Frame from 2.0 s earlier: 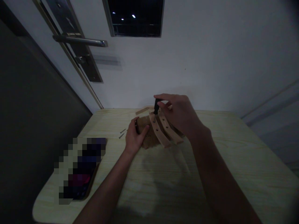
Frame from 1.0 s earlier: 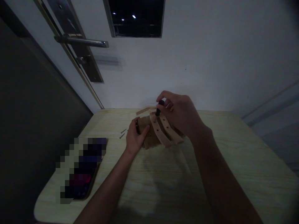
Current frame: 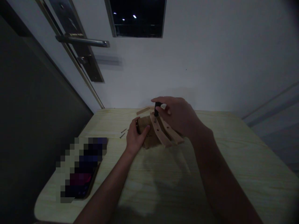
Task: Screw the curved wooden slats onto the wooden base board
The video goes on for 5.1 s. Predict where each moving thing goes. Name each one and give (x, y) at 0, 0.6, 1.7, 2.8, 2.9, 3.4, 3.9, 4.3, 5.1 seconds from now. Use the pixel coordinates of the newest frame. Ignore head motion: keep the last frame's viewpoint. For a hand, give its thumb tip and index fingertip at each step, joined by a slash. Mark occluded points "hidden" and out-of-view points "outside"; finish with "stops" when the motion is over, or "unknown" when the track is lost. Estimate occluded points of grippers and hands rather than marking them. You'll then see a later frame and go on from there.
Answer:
black-handled screwdriver: (157, 110) (157, 110) (159, 108) (159, 108) (157, 109) (160, 109) (160, 107) (160, 110) (164, 132)
wooden base board with curved slats: (157, 131) (157, 131) (157, 131) (157, 131) (157, 131) (157, 132) (157, 130) (155, 129) (156, 119)
left hand: (149, 126)/(141, 118) (149, 126)/(141, 118) (149, 126)/(141, 118) (149, 126)/(141, 118) (149, 126)/(140, 118) (149, 126)/(141, 118) (149, 126)/(141, 118) (149, 125)/(139, 115) (154, 128)/(131, 110)
right hand: (160, 108)/(152, 101) (161, 108)/(152, 101) (159, 107)/(155, 103) (160, 113)/(157, 107) (158, 113)/(155, 108) (157, 112)/(158, 107) (160, 110)/(159, 107) (160, 113)/(159, 111) (157, 129)/(161, 130)

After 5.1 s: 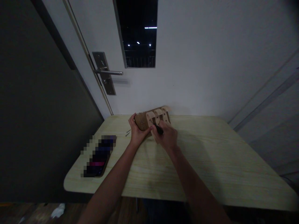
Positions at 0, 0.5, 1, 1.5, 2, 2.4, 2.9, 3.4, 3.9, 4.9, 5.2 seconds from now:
right hand: (153, 126)/(156, 128) (154, 127)/(153, 129) (158, 124)/(160, 125) (155, 127)/(158, 126) (158, 127)/(162, 125) (163, 123)/(163, 126) (158, 127)/(162, 124) (161, 124)/(162, 127) (157, 125)/(162, 128) (158, 125)/(160, 130) (158, 129)/(160, 127)

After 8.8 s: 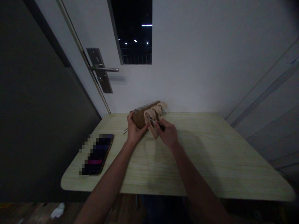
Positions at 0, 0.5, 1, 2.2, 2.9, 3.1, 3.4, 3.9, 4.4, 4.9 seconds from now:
right hand: (156, 123)/(156, 125) (157, 124)/(158, 123) (156, 124)/(156, 121) (154, 126)/(156, 123) (154, 127)/(155, 124) (156, 125)/(156, 123) (157, 122)/(158, 119) (160, 127)/(161, 121) (158, 124)/(161, 122) (159, 121)/(161, 121)

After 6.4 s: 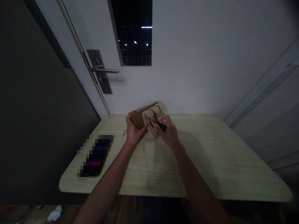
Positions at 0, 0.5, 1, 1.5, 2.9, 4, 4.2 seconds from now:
black-handled screwdriver: (160, 125) (161, 126) (160, 126) (158, 125) (161, 126) (168, 114) (161, 111)
wooden base board with curved slats: (148, 117) (149, 118) (149, 118) (149, 118) (149, 118) (153, 129) (154, 129)
left hand: (149, 126)/(133, 112) (149, 126)/(133, 113) (149, 126)/(133, 112) (149, 126)/(133, 112) (149, 125)/(134, 113) (143, 124)/(139, 118) (144, 125)/(140, 120)
right hand: (155, 124)/(160, 123) (157, 123)/(161, 129) (156, 124)/(159, 129) (157, 126)/(158, 125) (156, 123)/(158, 128) (166, 112)/(166, 115) (160, 108)/(162, 112)

